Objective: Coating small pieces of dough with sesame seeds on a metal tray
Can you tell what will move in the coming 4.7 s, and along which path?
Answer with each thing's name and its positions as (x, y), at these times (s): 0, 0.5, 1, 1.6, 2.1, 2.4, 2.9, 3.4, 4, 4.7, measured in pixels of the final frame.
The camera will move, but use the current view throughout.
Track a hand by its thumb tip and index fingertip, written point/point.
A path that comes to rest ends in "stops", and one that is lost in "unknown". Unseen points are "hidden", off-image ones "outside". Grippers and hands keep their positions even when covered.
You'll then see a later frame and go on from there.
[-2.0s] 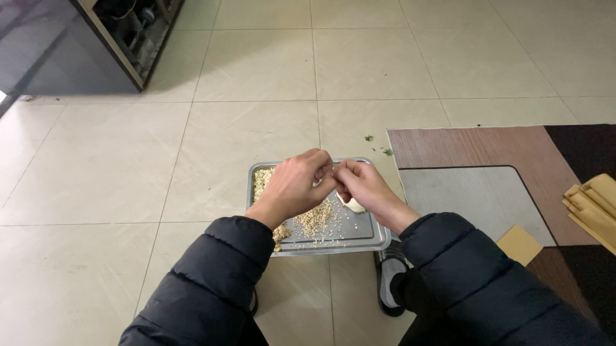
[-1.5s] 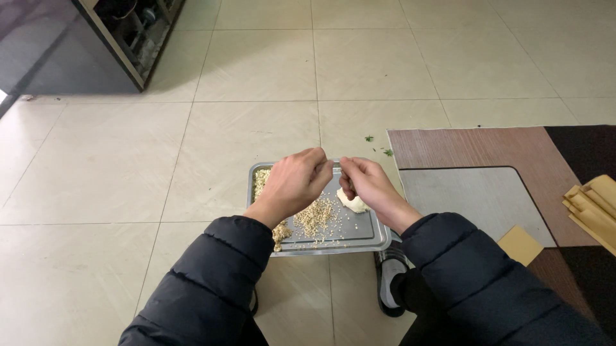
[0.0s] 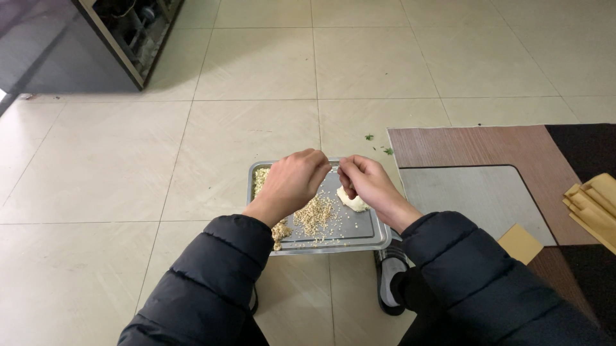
left hand: (327, 165)/(318, 172) (325, 166)/(325, 164) (326, 169)/(326, 170) (323, 168)/(317, 169) (325, 168)/(317, 174) (324, 167)/(320, 171) (327, 167)/(318, 174) (324, 164)/(325, 161) (327, 172)/(327, 168) (327, 167)/(316, 175)

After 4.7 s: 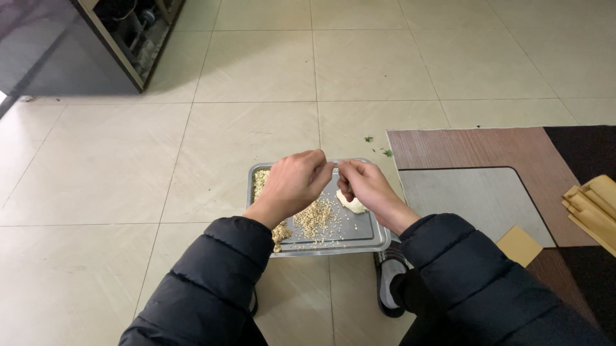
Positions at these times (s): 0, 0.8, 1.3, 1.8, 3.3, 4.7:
left hand: (327, 169)/(315, 177) (327, 168)/(320, 173) (328, 169)/(326, 168) (327, 174)/(328, 170) (328, 169)/(320, 173) (328, 171)/(324, 173)

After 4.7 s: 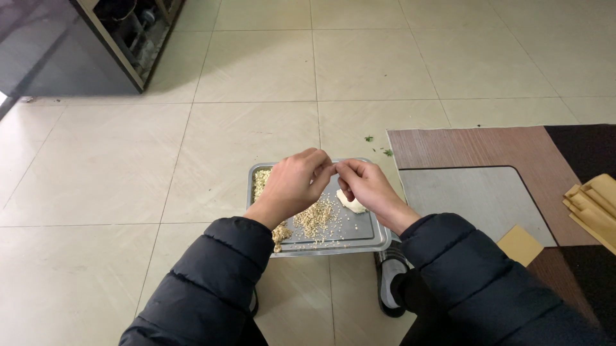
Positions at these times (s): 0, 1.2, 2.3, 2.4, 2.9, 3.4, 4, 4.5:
small piece of white dough: hidden (348, 171) (344, 181) (344, 179) (337, 178) (336, 176) stops
left hand: (328, 170)/(324, 172) (330, 172)/(322, 175) (336, 178)/(333, 176) (337, 180)/(334, 175) (332, 176)/(327, 177) (318, 162)/(315, 164) (330, 166)/(325, 162) (329, 168)/(331, 167)
right hand: (339, 168)/(330, 176) (353, 168)/(341, 165) (345, 168)/(330, 160) (345, 168)/(332, 157) (341, 170)/(327, 166) (343, 181)/(327, 168) (340, 168)/(328, 178) (339, 166)/(331, 178)

